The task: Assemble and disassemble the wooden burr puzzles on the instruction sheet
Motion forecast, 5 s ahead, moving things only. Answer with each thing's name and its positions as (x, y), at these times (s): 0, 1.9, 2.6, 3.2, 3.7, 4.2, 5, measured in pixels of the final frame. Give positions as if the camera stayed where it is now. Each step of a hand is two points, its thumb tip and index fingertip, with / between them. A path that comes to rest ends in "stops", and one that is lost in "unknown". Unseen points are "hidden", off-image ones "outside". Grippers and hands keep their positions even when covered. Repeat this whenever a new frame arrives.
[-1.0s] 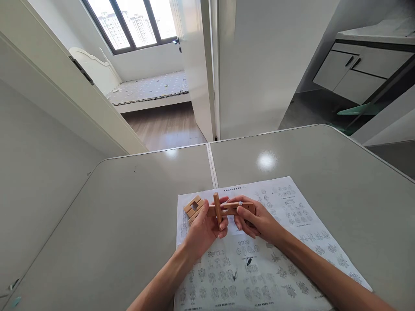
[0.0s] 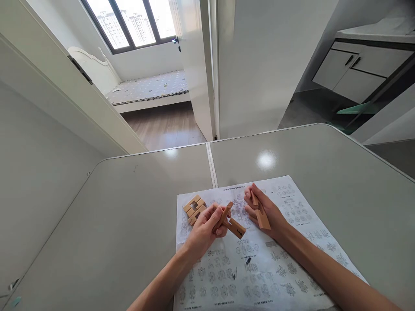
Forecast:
reddish notched wooden slat: (259, 212) (226, 226) (226, 225) (224, 223) (224, 223) (222, 229) (224, 225)
right hand: (250, 184)/(249, 199) (231, 209)/(229, 211) (231, 210)/(230, 213) (233, 211)/(231, 215) (233, 211)/(232, 215) (229, 214)/(228, 214) (234, 207)/(232, 214)

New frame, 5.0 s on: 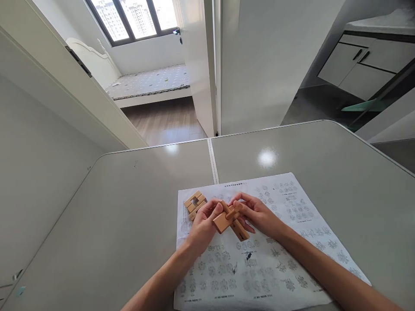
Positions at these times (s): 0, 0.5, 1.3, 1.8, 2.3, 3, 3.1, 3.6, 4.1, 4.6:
reddish wooden cross puzzle: (231, 220) (231, 221) (239, 186) (261, 171) (271, 169) stops
pale wooden piece marked 1: (196, 205) (196, 205) (196, 205) (196, 205) (196, 205) (196, 205) (196, 205) (196, 205) (196, 205) (202, 211)
pale wooden piece marked 2: (192, 199) (192, 199) (192, 199) (192, 199) (192, 199) (192, 199) (192, 199) (192, 199) (192, 199) (198, 205)
pale wooden piece marked 3: (197, 211) (197, 211) (197, 211) (197, 211) (197, 211) (197, 211) (197, 211) (197, 211) (197, 211) (205, 217)
left hand: (222, 203)/(225, 212) (221, 202)/(225, 213) (215, 198)/(221, 189) (220, 201)/(224, 193) (220, 200)/(225, 195) (224, 204)/(229, 205) (226, 205)/(231, 208) (216, 214)/(218, 213) (194, 219)/(185, 197) (201, 223)/(193, 202)
right hand: (235, 203)/(232, 210) (234, 206)/(235, 213) (248, 187)/(248, 191) (262, 176)/(262, 180) (272, 174)/(273, 173) (263, 182)/(261, 175) (256, 187)/(251, 185) (243, 194)/(240, 196) (243, 194)/(238, 197) (241, 195)/(237, 197)

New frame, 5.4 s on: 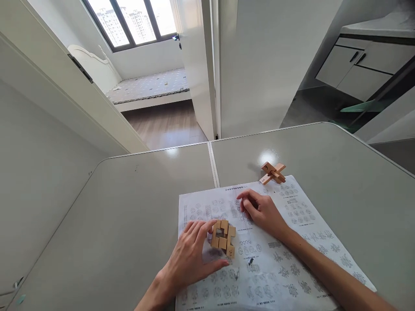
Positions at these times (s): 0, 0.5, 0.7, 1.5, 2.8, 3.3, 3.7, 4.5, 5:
pale wooden piece marked 1: (224, 235) (222, 235) (222, 235) (222, 235) (222, 235) (212, 232) (210, 236) (214, 242) (216, 245)
pale wooden piece marked 2: (216, 234) (214, 236) (210, 229) (209, 222) (204, 217) stops
pale wooden piece marked 3: (231, 242) (231, 242) (231, 243) (232, 234) (232, 222) (231, 223) (230, 225) (217, 237) (216, 242)
left hand: (226, 263)/(217, 224) (218, 252)/(218, 220) (214, 245)/(211, 216) (214, 237)/(208, 209) (221, 254)/(219, 217) (211, 242)/(212, 220) (218, 250)/(213, 220) (221, 253)/(216, 223) (223, 257)/(218, 227)
right hand: (244, 200)/(238, 203) (234, 224)/(233, 222) (235, 236)/(234, 227) (232, 230)/(237, 227) (232, 217)/(229, 214) (232, 216)/(229, 214) (232, 217)/(230, 217) (222, 241)/(223, 239) (220, 248)/(230, 248)

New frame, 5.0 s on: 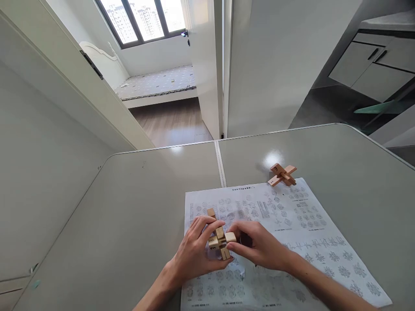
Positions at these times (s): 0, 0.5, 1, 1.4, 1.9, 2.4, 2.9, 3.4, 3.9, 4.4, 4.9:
pale wooden piece marked 1: (222, 243) (224, 248) (225, 254) (226, 257) (224, 247) (223, 246) (223, 250) (222, 250) (221, 251) (223, 252) (229, 245)
left hand: (228, 255)/(225, 225) (232, 262)/(228, 232) (235, 270)/(231, 235) (235, 274)/(232, 237) (231, 263)/(228, 230) (220, 243)/(226, 229) (220, 245)/(229, 236) (220, 244)/(229, 236) (220, 244)/(230, 243) (222, 244)/(231, 244) (239, 279)/(230, 228)
right hand: (227, 247)/(236, 247) (227, 246)/(241, 248) (229, 245)/(242, 252) (229, 241)/(249, 254) (228, 243)/(238, 250) (227, 244)/(237, 249) (228, 247)/(236, 253) (228, 248)/(236, 253) (228, 250)/(240, 255) (229, 249)/(241, 256) (231, 230)/(247, 256)

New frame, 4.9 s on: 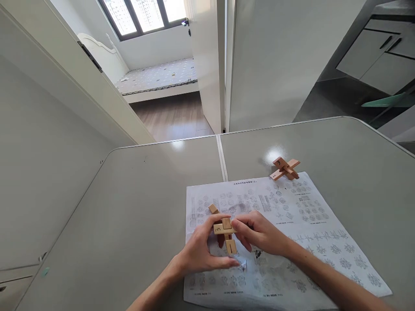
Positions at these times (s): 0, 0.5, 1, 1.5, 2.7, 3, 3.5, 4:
pale wooden piece marked 1: (229, 237) (225, 236) (203, 213) (208, 214) (216, 222) (218, 222) (221, 225) (222, 227)
pale wooden piece marked 2: (214, 210) (214, 210) (214, 210) (223, 222) (226, 217) (227, 219) (227, 221) (230, 225)
pale wooden piece marked 3: (224, 229) (222, 229) (201, 208) (208, 210) (212, 215) (214, 216) (216, 218) (217, 220)
left hand: (239, 268)/(231, 220) (237, 259)/(226, 228) (209, 225)/(204, 204) (216, 224)/(211, 206) (225, 238)/(215, 209) (228, 236)/(216, 208) (230, 238)/(218, 209) (231, 242)/(220, 210)
right hand: (231, 222)/(247, 247) (231, 226)/(243, 246) (228, 226)/(238, 242) (228, 233)/(236, 232) (232, 219)/(229, 217) (232, 219)/(224, 215) (232, 224)/(224, 215) (235, 232)/(226, 212)

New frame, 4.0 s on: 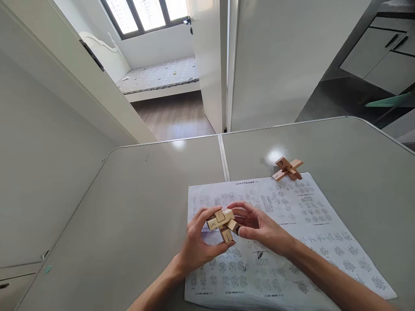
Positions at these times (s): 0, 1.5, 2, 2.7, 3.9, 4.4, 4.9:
pale wooden piece marked 1: (224, 227) (230, 239) (230, 240) (234, 239) (230, 245) stops
pale wooden piece marked 2: (233, 225) (240, 238) (239, 239) (238, 247) (228, 237) (225, 229) (224, 235)
pale wooden piece marked 3: (219, 220) (227, 229) (228, 230) (233, 233) (232, 233) (231, 230) (229, 234)
left hand: (233, 242)/(222, 210) (235, 256)/(233, 220) (234, 258)/(233, 221) (240, 263)/(239, 222) (238, 264)/(235, 225) (239, 266)/(232, 226) (237, 260)/(229, 226)
right hand: (237, 232)/(228, 211) (239, 245)/(235, 226) (240, 247)/(236, 226) (240, 254)/(232, 226) (234, 237)/(249, 242) (235, 235)/(246, 242) (232, 232)/(247, 244)

